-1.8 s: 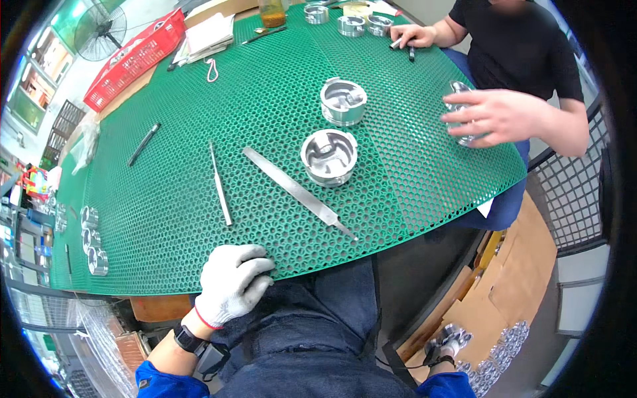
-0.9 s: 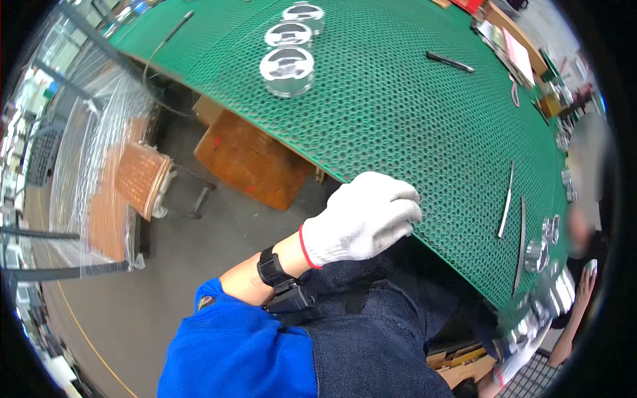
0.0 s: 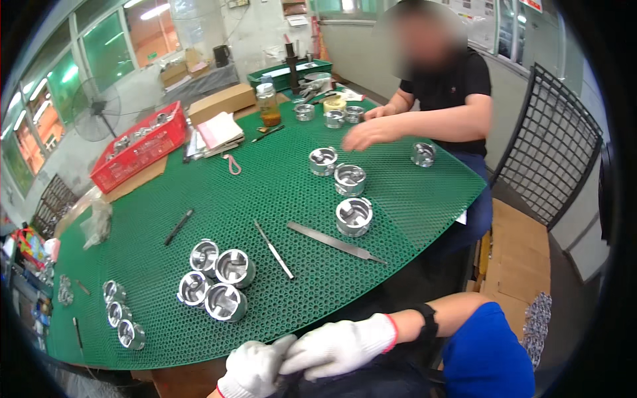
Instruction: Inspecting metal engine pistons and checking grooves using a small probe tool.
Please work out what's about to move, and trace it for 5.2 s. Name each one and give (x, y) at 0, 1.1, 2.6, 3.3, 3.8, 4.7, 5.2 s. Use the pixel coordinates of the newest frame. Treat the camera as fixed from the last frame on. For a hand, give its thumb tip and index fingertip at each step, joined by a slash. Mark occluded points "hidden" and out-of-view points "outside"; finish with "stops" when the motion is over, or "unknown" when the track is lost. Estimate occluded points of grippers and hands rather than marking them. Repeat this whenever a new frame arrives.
left hand: (290, 367)/(289, 335) (263, 365)/(258, 350) (234, 362)/(229, 348) (190, 305)/(205, 289) (237, 293)/(244, 277) (314, 302)/(305, 292) (317, 291)/(313, 280)
right hand: (309, 378)/(288, 373) (323, 379)/(285, 390) (391, 270)/(375, 256) (300, 326)/(274, 321) (247, 282)/(245, 266) (275, 267)/(270, 255) (233, 235)/(243, 261)

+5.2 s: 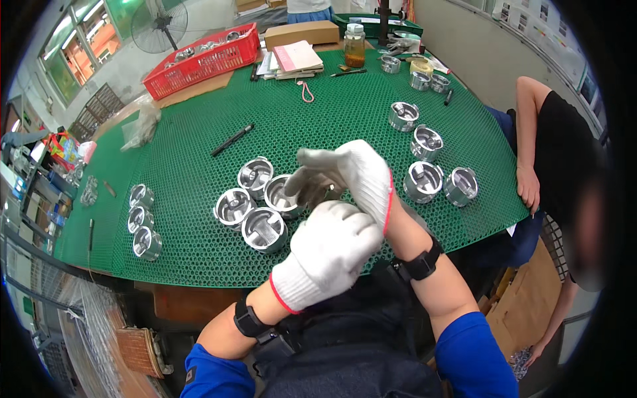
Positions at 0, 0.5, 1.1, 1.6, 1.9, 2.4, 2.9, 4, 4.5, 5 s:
thin metal probe tool: hidden hidden hidden (334, 189) (328, 175) (365, 243) (322, 242) (382, 230) (331, 236) (332, 280)
silver engine piston: (264, 230) (264, 230) (264, 230) (264, 230) (264, 230) (283, 259) (284, 260) (287, 249) (296, 254) (299, 255)
left hand: (368, 250)/(370, 237) (355, 193)/(350, 183) (376, 193)/(377, 183) (324, 270)/(326, 265) (258, 276)/(250, 262) (288, 293)/(279, 275) (293, 294)/(281, 276) (298, 285)/(285, 255) (300, 287)/(292, 269) (304, 285)/(295, 272)
right hand: (299, 163)/(299, 193) (291, 147)/(297, 155) (280, 163)/(272, 144) (321, 183)/(325, 167) (332, 183)/(333, 166) (369, 248)/(354, 239) (340, 247)/(326, 239) (383, 212)/(367, 213) (351, 242)/(335, 234) (349, 284)/(333, 272)

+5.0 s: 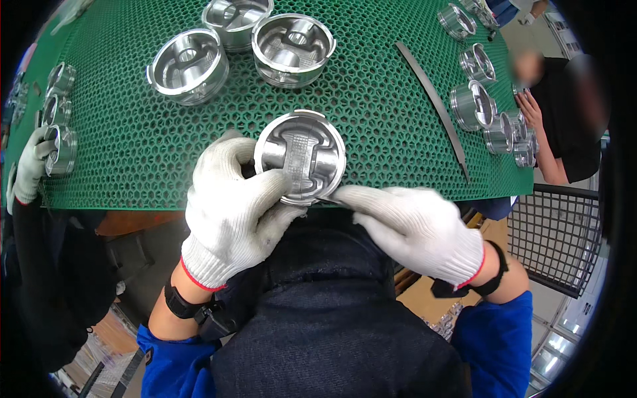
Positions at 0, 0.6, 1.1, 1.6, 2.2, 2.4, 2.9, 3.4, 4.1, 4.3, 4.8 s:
thin metal probe tool: (338, 202) (427, 147) (395, 159) (394, 163) (341, 139) (318, 130) (327, 164) (443, 144) (333, 137) (343, 159) (310, 235)
silver engine piston: (300, 158) (120, 122) (55, 123) stops
silver engine piston: (188, 66) (188, 66) (187, 62) (219, 151) (258, 165) (255, 171) (256, 167) (254, 155) (264, 161) (263, 161) (254, 159)
left hand: (294, 205)/(283, 184) (139, 159)/(121, 144) (154, 133)/(152, 84) (225, 186)/(202, 168) (260, 208)/(252, 185) (261, 212)/(249, 190) (268, 213)/(251, 191) (255, 200)/(231, 155) (268, 206)/(253, 184) (271, 207)/(254, 187) (264, 205)/(253, 183)
right hand: (364, 214)/(341, 189) (437, 142)/(402, 122) (398, 126)/(375, 117) (403, 133)/(368, 112) (378, 162)/(352, 136) (351, 137)/(329, 123) (352, 178)/(333, 165) (451, 142)/(391, 104) (372, 157)/(344, 139) (376, 182)/(346, 158) (336, 238)/(296, 232)

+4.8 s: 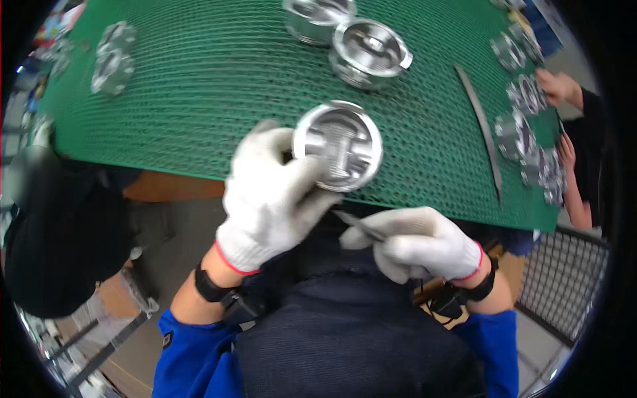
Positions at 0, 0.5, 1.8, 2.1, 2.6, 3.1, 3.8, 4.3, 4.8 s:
thin metal probe tool: (368, 230) (465, 175) (408, 167) (380, 209) (469, 175) (402, 184) (354, 232) (443, 163) (448, 170)
silver engine piston: (337, 146) (180, 37) (143, 18) stops
silver engine piston: (369, 54) (369, 54) (339, 149) (342, 144) (343, 138) (347, 148) (348, 144) (124, 70) (125, 66)
left hand: (327, 194)/(325, 170) (180, 59)/(169, 39) (333, 197)/(327, 170) (335, 193)/(329, 166) (336, 186)/(334, 150) (336, 192)/(328, 167) (326, 191)/(330, 167) (126, 88)/(110, 82) (220, 32)/outside
right hand: (392, 237)/(353, 225) (466, 180)/(442, 160) (433, 194)/(417, 167) (398, 229)/(375, 202) (475, 190)/(452, 163) (436, 199)/(419, 174) (385, 252)/(347, 228) (443, 176)/(420, 159) (448, 182)/(422, 163)

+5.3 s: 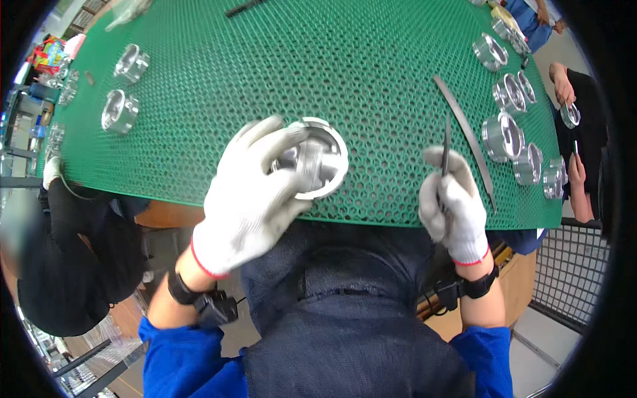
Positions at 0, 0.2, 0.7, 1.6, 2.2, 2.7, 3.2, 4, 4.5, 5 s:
thin metal probe tool: (445, 161) (390, 186) (388, 186) (400, 170) (368, 206) (461, 201) (496, 145) (396, 182) (389, 196) (429, 183)
silver engine piston: (309, 159) (319, 177) (318, 179) (318, 168) (316, 165) (192, 93) (163, 88) stops
silver engine piston: (503, 137) (503, 137) (503, 137) (503, 137) (503, 137) (503, 137) (491, 133) (320, 181) (322, 180) (327, 162)
left hand: (294, 202)/(303, 171) (301, 216)/(299, 188) (316, 225)/(303, 202) (312, 207)/(306, 186) (313, 208)/(304, 189) (188, 127)/(179, 105) (271, 198)/(254, 157) (314, 225)/(313, 199) (321, 224)/(308, 201) (313, 205)/(304, 162)
right hand: (445, 176)/(421, 154) (406, 200)/(387, 175) (419, 206)/(397, 182) (423, 182)/(406, 161) (390, 228)/(375, 205) (436, 224)/(417, 201) (488, 156)/(497, 132) (420, 194)/(401, 172) (413, 214)/(397, 189) (435, 209)/(410, 194)

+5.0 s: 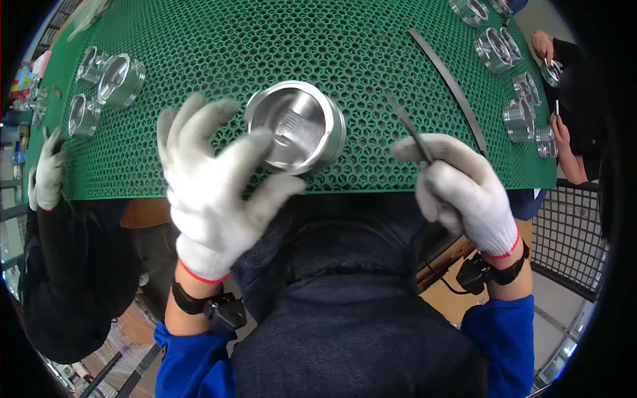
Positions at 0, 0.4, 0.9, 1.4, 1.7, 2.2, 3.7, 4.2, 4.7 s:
thin metal probe tool: (418, 142) (389, 129) (378, 145) (344, 197) (500, 290) (506, 317) (299, 66) (402, 138) (367, 167)
silver engine piston: (296, 128) (296, 132) (298, 132) (294, 128) (111, 134) (83, 131) stops
silver engine piston: (519, 120) (519, 120) (519, 120) (519, 120) (519, 120) (519, 120) (320, 119) (305, 121) (299, 157)
silver engine piston: (527, 90) (527, 90) (527, 90) (527, 90) (527, 90) (527, 90) (320, 32) (285, 41) (285, 41)
left hand: (287, 178)/(270, 131) (294, 180)/(285, 156) (301, 182)/(285, 160) (297, 178)/(287, 155) (122, 164)/(98, 150) (204, 140)/(175, 97) (228, 143)/(222, 113) (297, 180)/(286, 142) (297, 206)/(281, 181)
right hand: (428, 171)/(397, 157) (420, 145)/(397, 119) (408, 161)/(386, 135) (369, 213)/(330, 201) (564, 279)/(550, 273) (588, 139)/(582, 113) (332, 93)/(323, 64) (426, 151)/(397, 124) (404, 175)/(375, 154)

